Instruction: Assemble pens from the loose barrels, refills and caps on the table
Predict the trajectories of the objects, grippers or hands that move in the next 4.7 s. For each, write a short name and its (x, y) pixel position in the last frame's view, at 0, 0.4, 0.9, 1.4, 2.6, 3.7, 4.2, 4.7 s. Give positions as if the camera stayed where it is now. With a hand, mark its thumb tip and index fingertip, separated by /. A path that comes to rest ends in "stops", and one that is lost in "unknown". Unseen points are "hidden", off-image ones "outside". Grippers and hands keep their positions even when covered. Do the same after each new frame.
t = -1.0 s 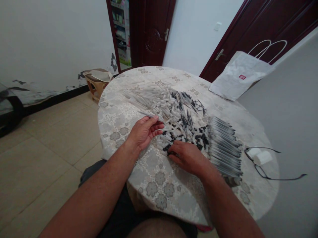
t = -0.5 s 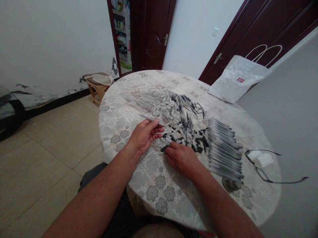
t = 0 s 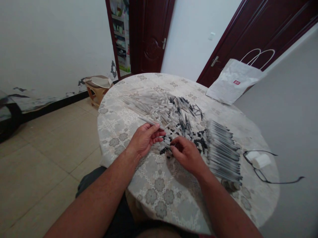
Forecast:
translucent pen barrel: (155, 126) (157, 127) (158, 128) (159, 128) (161, 132) stops
small black pen end plug: (170, 143) (173, 136) (172, 136) (172, 137) hidden hidden hidden hidden
left hand: (160, 125)/(159, 128) (165, 129)/(163, 129) (167, 132)/(165, 130) (169, 133)/(166, 131) (172, 137)/(170, 135) (171, 136)/(170, 134) (171, 137)/(170, 136) (172, 139)/(171, 139)
right hand: (172, 148)/(172, 147) (176, 139)/(175, 136) (174, 139)/(175, 137) (174, 140)/(175, 138) (179, 139)/(174, 146) (179, 139)/(175, 146) (177, 142)/(175, 144) (174, 143)/(173, 141)

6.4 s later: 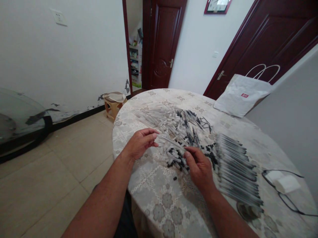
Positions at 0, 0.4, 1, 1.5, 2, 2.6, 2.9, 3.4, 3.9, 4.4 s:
translucent pen barrel: (173, 143) (170, 143) (171, 144) (174, 144) (193, 163) (234, 191) (233, 192) hidden hidden hidden
translucent pen cap: (157, 134) (160, 135) (162, 137) (165, 137) (181, 157) (223, 186) (224, 188) hidden hidden hidden
left hand: (158, 136)/(159, 134) (159, 131)/(160, 134) (162, 132)/(162, 135) (164, 133)/(165, 134) (180, 153)/(178, 151) (175, 153)/(173, 150) (169, 151)/(167, 148) (163, 158)/(165, 153) (160, 160)/(162, 158) (161, 156)/(162, 156)
right hand: (187, 154)/(185, 151) (181, 157)/(179, 152) (181, 155)/(178, 152) (183, 152)/(180, 153) (207, 171)/(204, 171) (251, 193)/(248, 194) (247, 192)/(244, 195) (207, 171)/(205, 173) (195, 162)/(198, 164) (196, 160)/(198, 162)

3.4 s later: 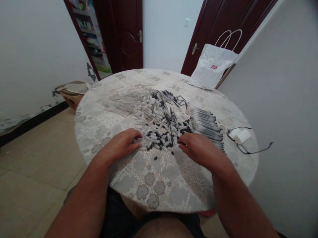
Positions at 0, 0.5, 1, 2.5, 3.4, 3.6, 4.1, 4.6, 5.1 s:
translucent pen barrel: hidden hidden hidden hidden (124, 119) (123, 119) (122, 120) (122, 121) (139, 128)
black ink refill: hidden hidden hidden (155, 123) (142, 127) stops
left hand: (140, 145)/(142, 140) (137, 147)/(140, 145) (138, 144)/(139, 144) (139, 136)/(140, 136) (125, 115)/(125, 119) (125, 115)/(124, 118) (123, 115)/(123, 118) (123, 117)/(124, 120) (147, 129)/(146, 130)
right hand: (182, 145)/(181, 148) (173, 140)/(176, 141) (174, 138)/(176, 139) (156, 129)/(158, 131) (148, 136)/(144, 130) (149, 136)/(145, 132) (150, 136)/(147, 132) (150, 136)/(147, 131) (154, 138)/(146, 124)

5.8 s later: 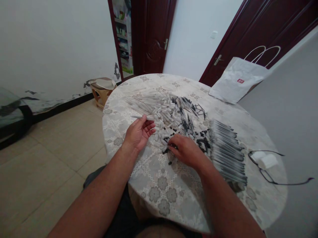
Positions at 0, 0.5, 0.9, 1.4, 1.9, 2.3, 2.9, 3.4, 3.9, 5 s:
translucent pen barrel: (143, 119) (144, 120) (154, 124) (159, 126) (158, 125) (159, 125) (159, 124) (159, 125) stops
left hand: (146, 116)/(147, 120) (149, 116)/(149, 121) (159, 121)/(157, 124) (163, 125)/(161, 125) (165, 126)/(162, 125) (166, 127)/(164, 125) (166, 128)/(164, 126) (166, 128)/(164, 127) (167, 129)/(164, 128) (165, 129)/(165, 129)
right hand: (171, 147)/(169, 147) (172, 163)/(171, 165) (172, 132)/(174, 132) (171, 132)/(171, 129) (172, 132)/(172, 131) (173, 131)/(172, 131) (174, 131)/(172, 135) (174, 132)/(172, 136) (175, 133)/(173, 137) (174, 134)/(172, 141)

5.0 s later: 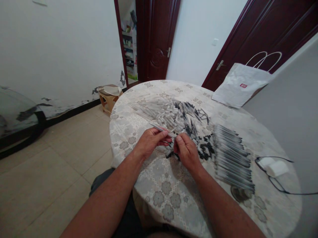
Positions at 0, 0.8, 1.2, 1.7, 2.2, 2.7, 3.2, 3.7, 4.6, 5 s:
translucent pen barrel: (164, 132) (177, 135) (177, 135) (173, 135) (171, 135) (167, 141) (167, 139) (170, 135) stops
translucent pen cap: hidden hidden (163, 145) (157, 125) (158, 125) (156, 131) (155, 128) (160, 127) (161, 128) (162, 130)
left hand: (169, 133)/(169, 133) (159, 151)/(163, 148) (159, 149)/(165, 146) (157, 125)/(156, 123) (157, 124)/(158, 122) (156, 126)/(154, 126) (158, 126)/(155, 127) (159, 126)/(155, 125) (160, 126)/(156, 126) (161, 127)/(161, 127)
right hand: (178, 138)/(175, 145) (189, 143)/(188, 141) (187, 145)/(187, 143) (184, 148)/(182, 144) (183, 148)/(181, 144) (180, 152)/(177, 148) (181, 151)/(177, 147) (184, 148)/(181, 144) (183, 149)/(180, 143) (181, 148)/(177, 143)

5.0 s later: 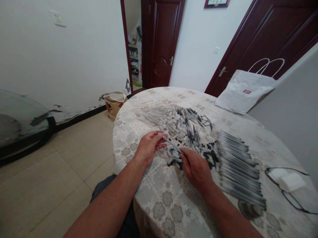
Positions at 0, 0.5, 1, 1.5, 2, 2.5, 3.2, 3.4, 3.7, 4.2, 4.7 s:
translucent pen barrel: (172, 144) (171, 144) (172, 143) (198, 161) (237, 190) (236, 191) hidden hidden hidden hidden hidden
translucent pen cap: (163, 137) (163, 135) (165, 135) (185, 155) (224, 185) (224, 185) hidden hidden hidden hidden hidden
left hand: (163, 134)/(163, 133) (164, 133)/(165, 133) (166, 133)/(165, 132) (181, 150)/(179, 148) (174, 140)/(172, 139) (173, 140)/(171, 140) (168, 141)/(168, 141) (168, 144)/(168, 142) (164, 144)/(164, 141) (160, 144)/(162, 140) (163, 141)/(164, 138)
right hand: (183, 156)/(179, 150) (181, 155)/(179, 155) (181, 152)/(180, 155) (217, 170)/(214, 169) (260, 197)/(253, 195) (256, 195)/(250, 194) (234, 176)/(229, 174) (204, 163)/(202, 162) (193, 153)/(196, 155) (191, 151)/(194, 154) (192, 150)/(194, 152)

